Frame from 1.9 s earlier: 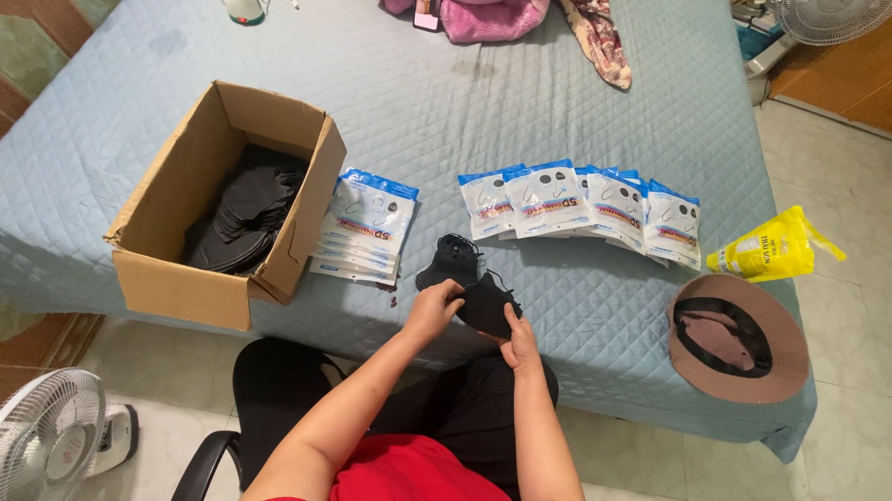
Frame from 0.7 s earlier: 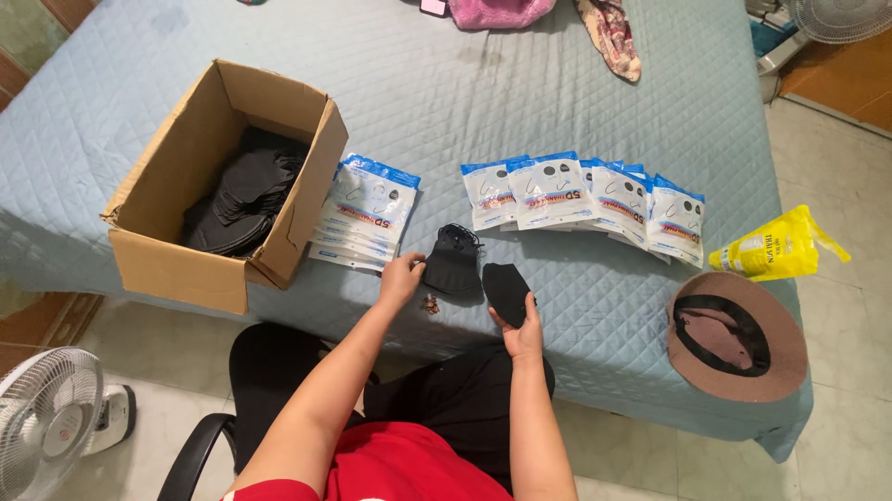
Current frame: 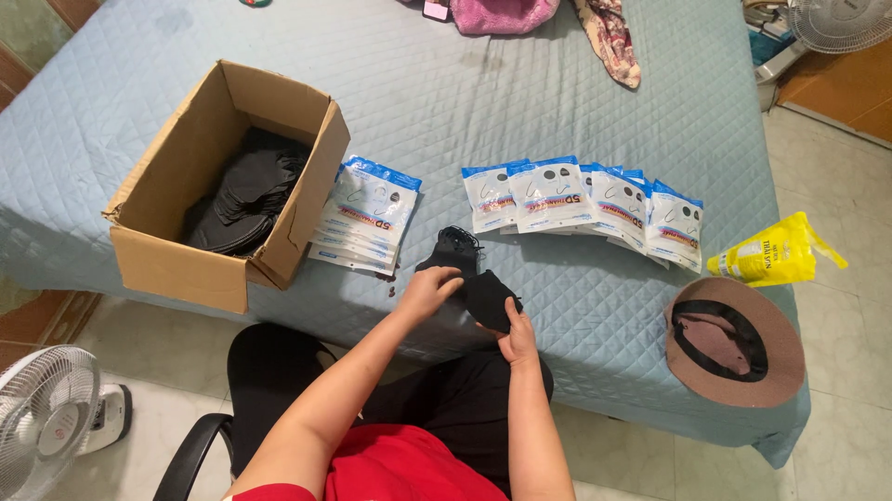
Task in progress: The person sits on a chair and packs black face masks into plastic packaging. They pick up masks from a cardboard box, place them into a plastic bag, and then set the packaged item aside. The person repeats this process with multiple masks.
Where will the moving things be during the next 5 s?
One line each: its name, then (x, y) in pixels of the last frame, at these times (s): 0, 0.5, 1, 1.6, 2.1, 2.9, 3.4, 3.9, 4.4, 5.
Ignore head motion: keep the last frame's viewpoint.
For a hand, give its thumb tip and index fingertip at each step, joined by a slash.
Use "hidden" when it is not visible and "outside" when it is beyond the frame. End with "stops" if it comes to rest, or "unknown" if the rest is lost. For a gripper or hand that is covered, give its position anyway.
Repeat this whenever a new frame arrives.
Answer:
small bunch of black face masks: (489, 301) (486, 299) (502, 297) (503, 296) (498, 297) (486, 301) (484, 300) (499, 304) stops
left hand: (460, 279)/(461, 270) (455, 280)/(456, 275) (437, 248)/(441, 244) (418, 266)/(419, 259) (420, 266)/(420, 259) (455, 285)/(455, 276) (453, 289)/(454, 284) (443, 273)/(444, 269) (427, 256)/(425, 250) (423, 266)/(421, 257)
right hand: (508, 295)/(497, 294) (507, 293)/(496, 295) (522, 290)/(510, 291) (524, 290)/(512, 292) (524, 291)/(507, 291) (506, 293)/(496, 291) (514, 292)/(498, 288) (517, 292)/(504, 287) (529, 291)/(518, 289) (528, 289)/(512, 287)

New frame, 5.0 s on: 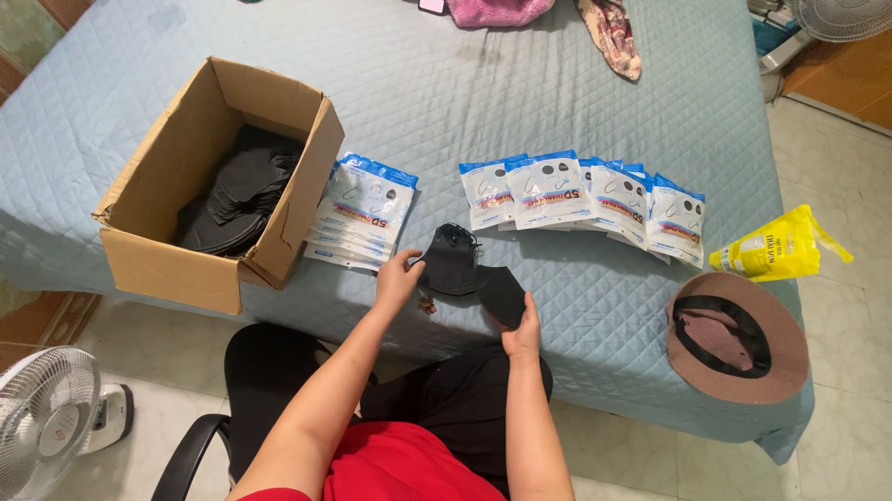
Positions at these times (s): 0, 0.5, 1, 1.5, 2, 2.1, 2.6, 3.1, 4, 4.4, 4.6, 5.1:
stack of black face masks: (450, 262) (450, 262) (450, 262) (450, 262) (450, 262) (450, 262) (450, 262) (450, 262) (444, 259) (436, 261) (422, 257) (266, 245)
small bunch of black face masks: (502, 296) (485, 298) (481, 299) (506, 294) (501, 296) (498, 297) (481, 303) (472, 271) hidden hidden hidden hidden
left hand: (422, 265)/(420, 255) (457, 284)/(456, 274) (453, 285)/(454, 281) (428, 249)/(427, 243) (420, 265)/(416, 253) (422, 263)/(417, 252) (459, 288)/(462, 282) (441, 260)/(445, 251) (445, 274)/(427, 258) (454, 279)/(444, 257) (451, 282)/(446, 256) (445, 276)/(425, 261)
right hand: (528, 287)/(512, 285) (509, 290)/(499, 288) (507, 288)/(492, 288) (526, 288)/(515, 285) (508, 290)/(506, 288) (505, 292)/(504, 288) (489, 299)/(489, 295) (516, 291)/(500, 288) (476, 291)/(489, 279) (469, 286)/(483, 278) (464, 280)/(481, 270) (464, 277)/(471, 268)

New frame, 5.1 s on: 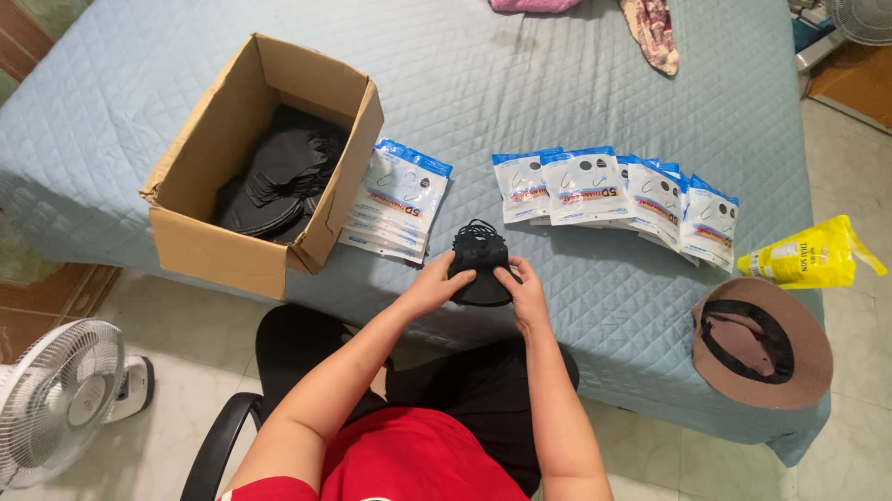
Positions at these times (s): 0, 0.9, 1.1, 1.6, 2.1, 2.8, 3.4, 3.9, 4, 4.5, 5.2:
stack of black face masks: (481, 269) (383, 325) (367, 327) (340, 331) (342, 327) (428, 335) (472, 356) (468, 347) (463, 343) (439, 351) (436, 351)
white and blue plastic mask bag: (404, 185) (404, 185) (404, 185) (401, 187) (426, 184) (441, 273) (470, 281) (498, 293) (504, 294) (500, 299) (483, 296)
left hand: (480, 269)/(457, 252) (416, 344)/(410, 292) (395, 340)/(396, 316) (363, 344)/(366, 329) (365, 338)/(369, 319) (430, 330)/(428, 296) (443, 347)/(446, 305) (440, 337)/(447, 284) (438, 336)/(445, 286) (439, 343)/(451, 296) (443, 325)/(433, 282)
right hand: (495, 269)/(501, 261) (404, 323)/(405, 306) (385, 321)/(387, 306) (388, 225)/(396, 207) (429, 209)/(428, 206) (448, 307)/(452, 304) (458, 317)/(464, 318) (478, 313)/(477, 321) (479, 312)/(479, 322) (463, 318)/(466, 330) (451, 323)/(454, 335)

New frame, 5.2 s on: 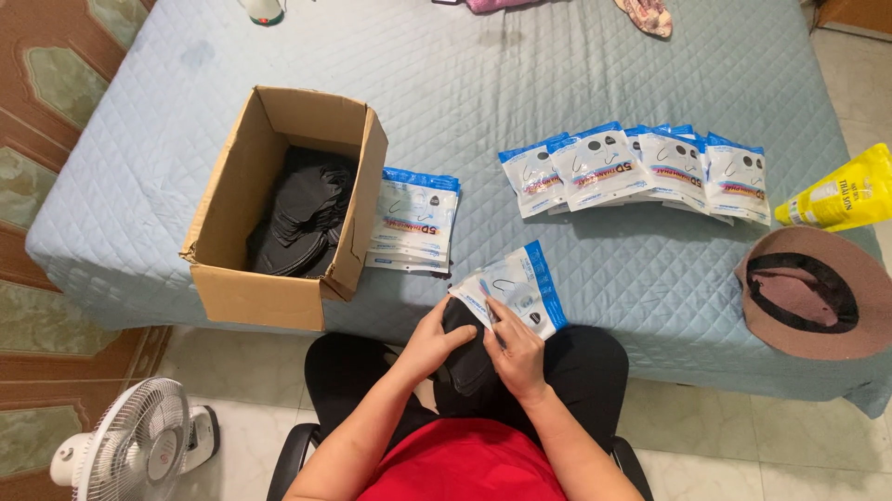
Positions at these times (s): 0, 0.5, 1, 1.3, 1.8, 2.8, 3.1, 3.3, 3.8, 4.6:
stack of black face masks: (468, 351) (467, 362) (463, 362) (474, 344) (477, 331) hidden hidden hidden hidden hidden
white and blue plastic mask bag: (510, 292) (507, 300) (504, 301) (494, 294) (472, 304) (463, 345) (483, 307) (501, 286) (649, 154) (638, 157)
left hand: (476, 327)/(459, 287) (473, 324)/(473, 325) (471, 315)/(473, 321) (487, 344)/(476, 302) (485, 339)/(473, 304) (443, 337)/(454, 321) (482, 343)/(493, 333) (492, 360)/(504, 341) (424, 373)/(429, 358) (423, 374)/(428, 361)
right hand: (484, 324)/(489, 335) (474, 333)/(482, 342) (471, 339)/(477, 346) (498, 324)/(498, 336) (483, 324)/(485, 339) (514, 322)/(530, 277) (504, 324)/(476, 324) (518, 307)/(504, 300) (652, 167)/(643, 163) (642, 196)/(645, 195)

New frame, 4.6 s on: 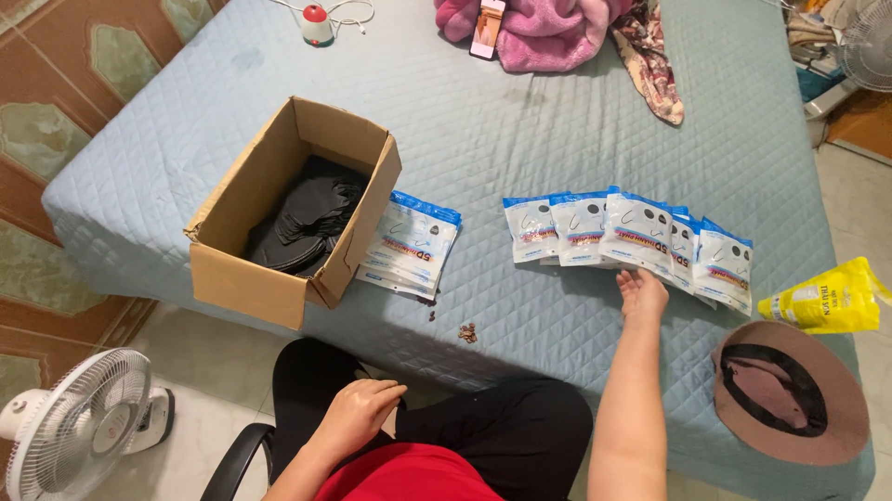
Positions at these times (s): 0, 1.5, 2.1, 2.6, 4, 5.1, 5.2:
thick stack of black face masks: (318, 207) (332, 206) (327, 196) (328, 190) (513, 342) (537, 336) (536, 338)
left hand: (395, 401)/(403, 389) (319, 215)/(297, 221) (314, 219)/(270, 200) (310, 207)/(289, 188) (497, 374)/(479, 338) (534, 323)/(522, 319) (531, 325)/(519, 318)
right hand: (639, 269)/(641, 269) (522, 308)/(512, 302) (520, 307)/(511, 301) (519, 306)/(510, 301) (508, 347)/(518, 328) (567, 338)/(540, 338) (578, 336)/(536, 339)

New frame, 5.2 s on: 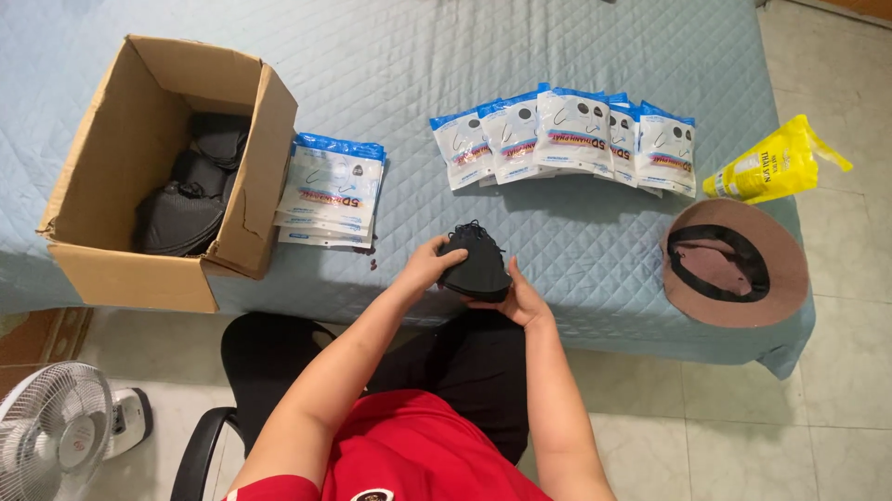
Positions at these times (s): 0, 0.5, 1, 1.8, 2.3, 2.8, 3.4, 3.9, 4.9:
thick stack of black face masks: (475, 263) (472, 274) (480, 270) (495, 264) (493, 264) stops
single black face mask: hidden hidden hidden (439, 219) (418, 218) stops
left hand: (466, 252)/(455, 247) (471, 264)/(459, 251) (450, 267)/(439, 262) (407, 220)/(410, 218) (440, 244)/(443, 241) outside outside/(417, 498) outside/(405, 500) (414, 272)/(409, 275)
right hand: (515, 253)/(476, 264) (500, 257)/(466, 264) (493, 266)/(476, 266) (508, 261)/(493, 260) stops

